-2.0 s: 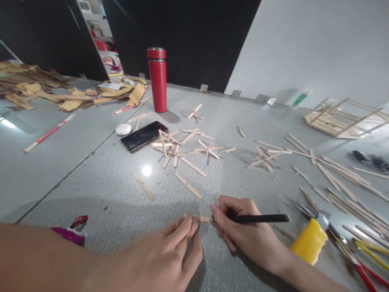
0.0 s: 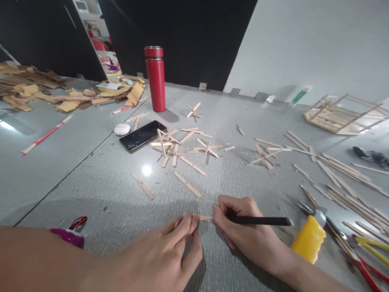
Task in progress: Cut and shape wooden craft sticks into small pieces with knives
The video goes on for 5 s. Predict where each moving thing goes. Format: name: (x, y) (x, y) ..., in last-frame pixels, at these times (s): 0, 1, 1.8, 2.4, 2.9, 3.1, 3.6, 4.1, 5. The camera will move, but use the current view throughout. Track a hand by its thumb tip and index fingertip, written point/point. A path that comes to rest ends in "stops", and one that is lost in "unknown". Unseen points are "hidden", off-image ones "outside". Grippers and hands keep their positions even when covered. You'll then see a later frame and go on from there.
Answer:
black pen: (253, 221) (252, 219) (247, 214) (245, 212) (246, 215) (246, 215) (250, 217) (245, 215) (245, 215)
right hand: (211, 208)/(227, 230) (212, 206)/(226, 231) (204, 205)/(222, 226) (207, 200)/(221, 226) (207, 204)/(225, 227) (210, 204)/(225, 228) (212, 204)/(227, 228) (206, 202)/(221, 227) (208, 202)/(223, 225)

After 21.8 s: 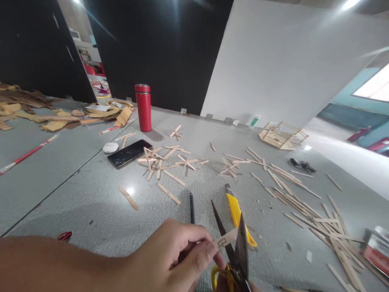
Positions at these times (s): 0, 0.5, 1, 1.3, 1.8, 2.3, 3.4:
marked wooden craft stick: (224, 241) (219, 225) (203, 217) (184, 236) (181, 234) (181, 230) (181, 224)
black pen: (193, 213) (193, 213) (193, 213) (193, 213) (193, 213) (198, 202) (222, 208)
scissors with red and yellow handles: hidden hidden (271, 217) (263, 210) stops
yellow utility knife: (237, 217) (237, 217) (237, 217) (237, 217) (230, 231) (218, 225) (225, 230)
left hand: (228, 242)/(223, 270) (217, 224)/(213, 254) (203, 218)/(192, 232) (180, 238)/(170, 243) (168, 243)/(176, 238) (168, 258)/(183, 232) (173, 254)/(192, 233)

